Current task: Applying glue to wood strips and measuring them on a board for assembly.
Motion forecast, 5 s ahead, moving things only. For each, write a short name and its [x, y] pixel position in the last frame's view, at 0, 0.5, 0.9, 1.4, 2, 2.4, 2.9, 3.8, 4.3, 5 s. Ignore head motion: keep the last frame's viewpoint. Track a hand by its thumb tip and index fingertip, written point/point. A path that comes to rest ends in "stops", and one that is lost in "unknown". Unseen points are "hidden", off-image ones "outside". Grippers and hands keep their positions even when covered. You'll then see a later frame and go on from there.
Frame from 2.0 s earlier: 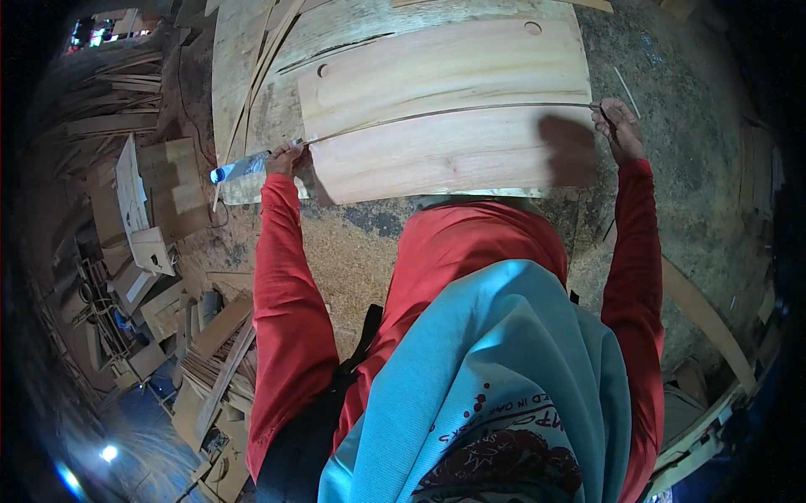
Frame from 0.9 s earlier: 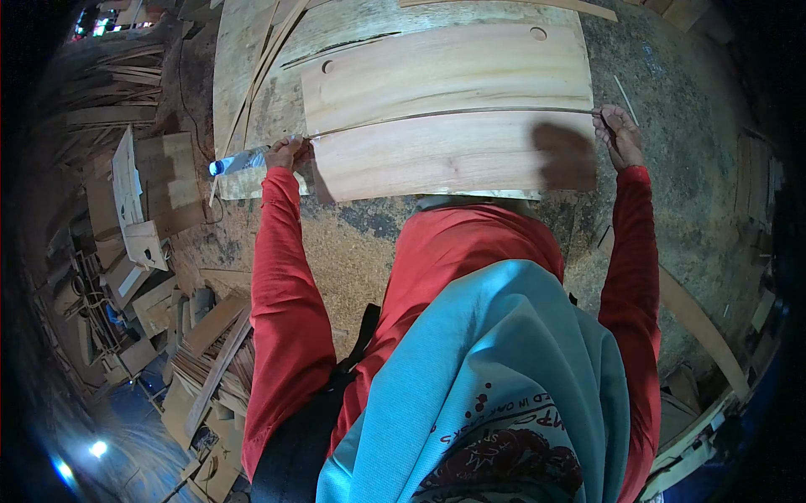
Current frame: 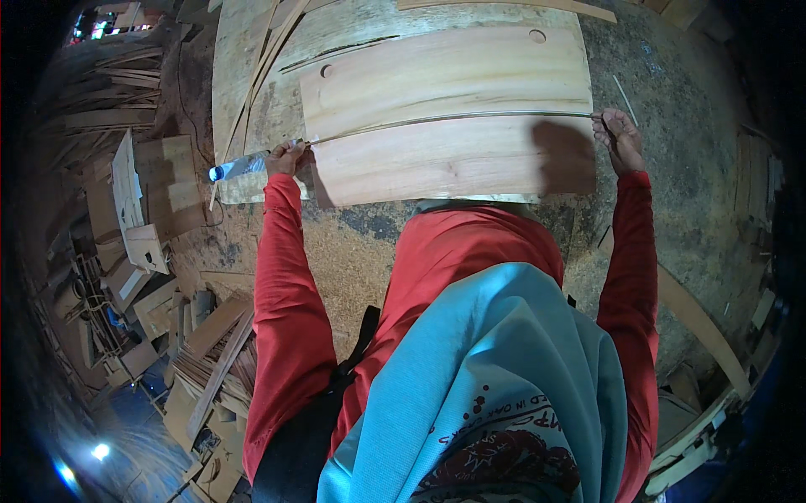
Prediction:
long thin wood strip: [450, 116] [447, 114] [443, 109] [454, 118] [451, 131] [457, 132] [451, 129] [464, 129] [476, 117] [474, 111]
left hand: [301, 142]/[296, 142] [291, 142]/[290, 138] [281, 141]/[278, 140] [290, 147]/[288, 143] [279, 165]/[273, 160] [294, 160]/[286, 158] [296, 156]/[291, 153] [286, 157]/[281, 154] [392, 139]/[389, 115] [423, 118]/[422, 110]
right hand: [608, 113]/[604, 110] [602, 113]/[600, 109] [589, 105]/[589, 103] [596, 126]/[597, 119] [595, 128]/[596, 121] [611, 132]/[606, 123] [614, 130]/[608, 123] [599, 130]/[602, 122] [597, 126]/[600, 120] [589, 112]/[594, 111]

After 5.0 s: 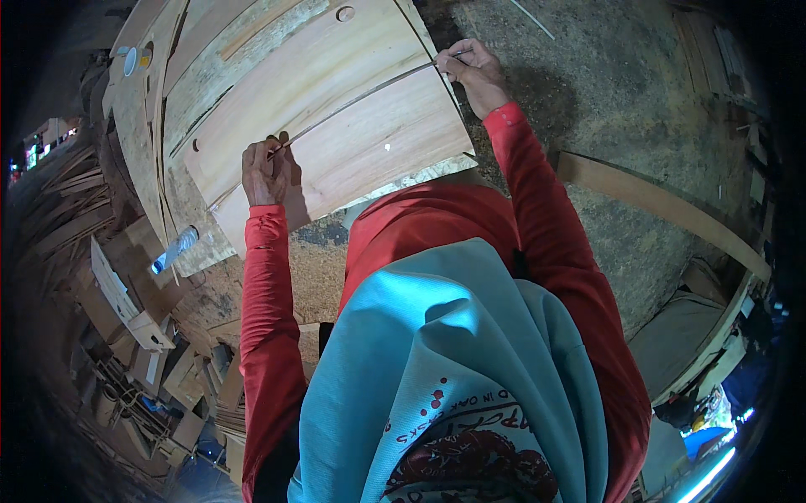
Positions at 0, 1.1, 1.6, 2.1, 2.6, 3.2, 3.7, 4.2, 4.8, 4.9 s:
left hand: [281, 152]/[276, 145] [281, 150]/[278, 143] [283, 151]/[281, 144] [285, 150]/[283, 144] [290, 148]/[289, 141] [208, 213]/[213, 216] [210, 208]/[214, 206] [205, 209]/[206, 211] [192, 213]/[192, 212] [189, 212]/[190, 210]
right hand: [440, 59]/[447, 54] [441, 59]/[448, 53] [441, 61]/[449, 54] [444, 62]/[450, 59] [454, 58]/[458, 53] [457, 56]/[459, 52] [466, 52]/[459, 55] [458, 53]/[456, 56] [468, 53]/[465, 52] [471, 50]/[467, 50]

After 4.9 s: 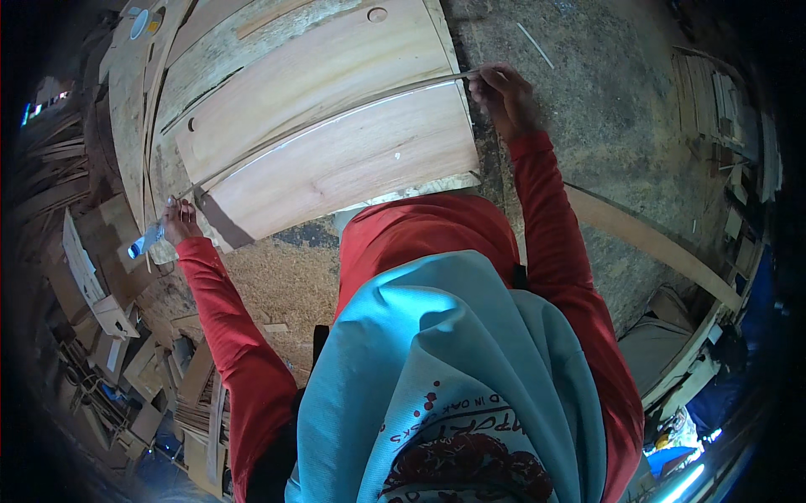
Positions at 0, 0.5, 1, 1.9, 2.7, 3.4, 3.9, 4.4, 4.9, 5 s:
left hand: [170, 201]/[171, 199] [297, 136]/[295, 110] [291, 126]/[293, 115] [296, 138]/[299, 131] [304, 136]/[302, 131] stops
right hand: [487, 72]/[482, 71] [447, 63]/[441, 67] [454, 71]/[447, 69] [451, 87]/[448, 74] [440, 82]/[440, 76] [448, 83]/[448, 80] [443, 81]/[443, 79] stops

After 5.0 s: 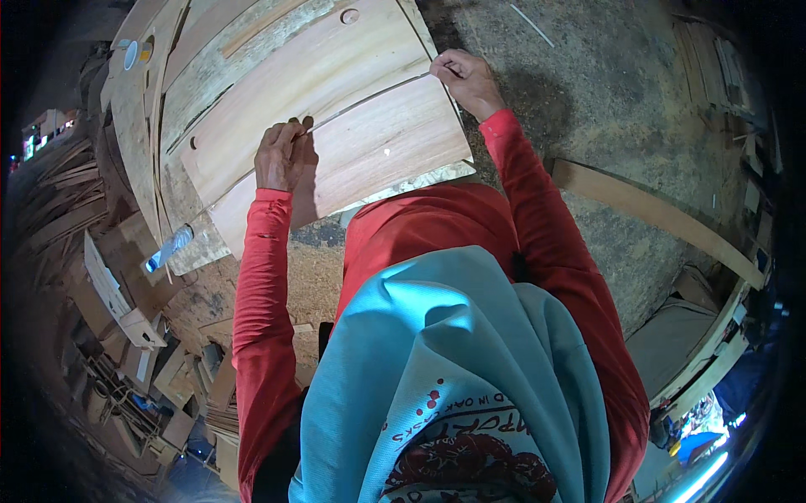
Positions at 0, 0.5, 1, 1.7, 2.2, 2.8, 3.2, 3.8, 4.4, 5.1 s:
long thin wood strip: [315, 127] [316, 127] [318, 126] [319, 125] [321, 123] [319, 125] [315, 126] [312, 129] [271, 157] [268, 155]
left hand: [302, 138]/[300, 131] [300, 139]/[295, 129] [300, 138]/[297, 130] [301, 137]/[300, 130] [305, 135]/[303, 129] [306, 135]/[303, 126] [305, 136]/[305, 127] [310, 133]/[305, 119] [240, 240]/[242, 240] [212, 200]/[214, 202]
right hand: [431, 67]/[432, 69] [446, 85]/[445, 66] [439, 90]/[446, 66] [439, 90]/[445, 65] [440, 90]/[445, 65] [442, 87]/[452, 61] [437, 87]/[445, 62] [435, 85]/[432, 69] [331, 105]/[330, 99] [262, 168]/[255, 163]

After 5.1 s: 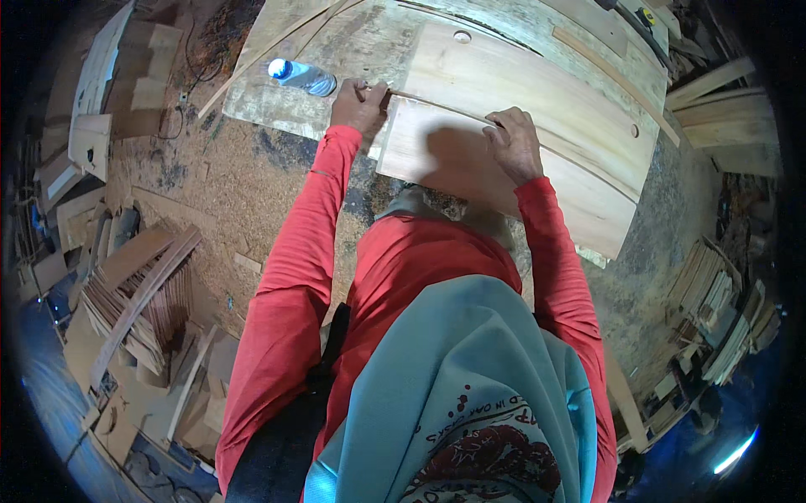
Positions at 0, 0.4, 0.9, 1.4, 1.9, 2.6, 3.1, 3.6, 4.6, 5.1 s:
left hand: [382, 87]/[367, 88] [384, 90]/[374, 89] [383, 89]/[376, 90] [383, 92]/[373, 89] [349, 156]/[344, 150] [388, 178]/[380, 170] [390, 173]/[387, 166] [377, 173]/[367, 164] [398, 178]/[387, 159] [409, 137]/[405, 113]
right hand: [492, 129]/[492, 119] [494, 129]/[491, 121] [495, 129]/[494, 126] [495, 127]/[494, 122] [486, 120]/[485, 113] [490, 115]/[492, 112] [489, 117]/[491, 112] [492, 119]/[491, 112] [535, 142]/[533, 136] [472, 216]/[475, 209]

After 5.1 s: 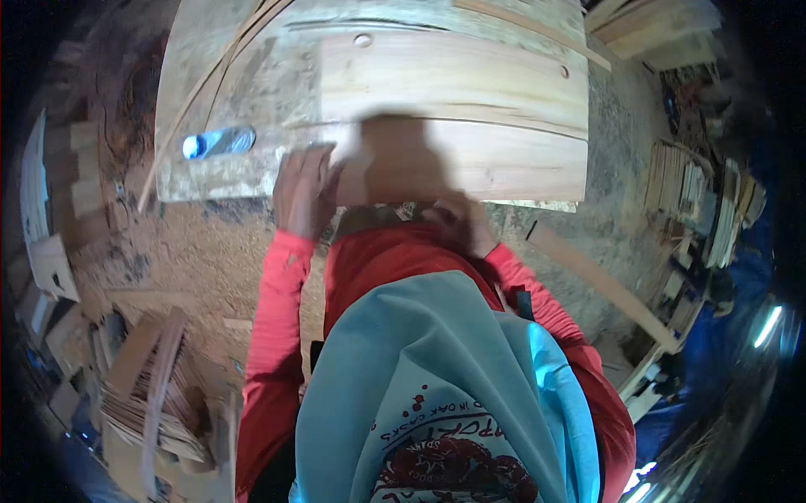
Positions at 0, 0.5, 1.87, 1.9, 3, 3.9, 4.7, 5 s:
long thin wood strip: [435, 118] [435, 118] [439, 114] [439, 115] [448, 145] [448, 145] [457, 146] [455, 145]
left hand: [344, 166]/[331, 144] [416, 51]/[431, 35] [419, 117]/[419, 112] [419, 118]/[420, 113] [431, 86]/[429, 86] [412, 40]/[421, 28] [424, 155]/[435, 137] [410, 149]/[416, 139]
right hand: [432, 214]/[433, 205] [434, 193]/[414, 202] [450, 197]/[469, 183] [447, 199]/[467, 183] [454, 203]/[444, 204] [443, 196]/[434, 199] [491, 211]/[489, 208] [488, 203]/[487, 201]

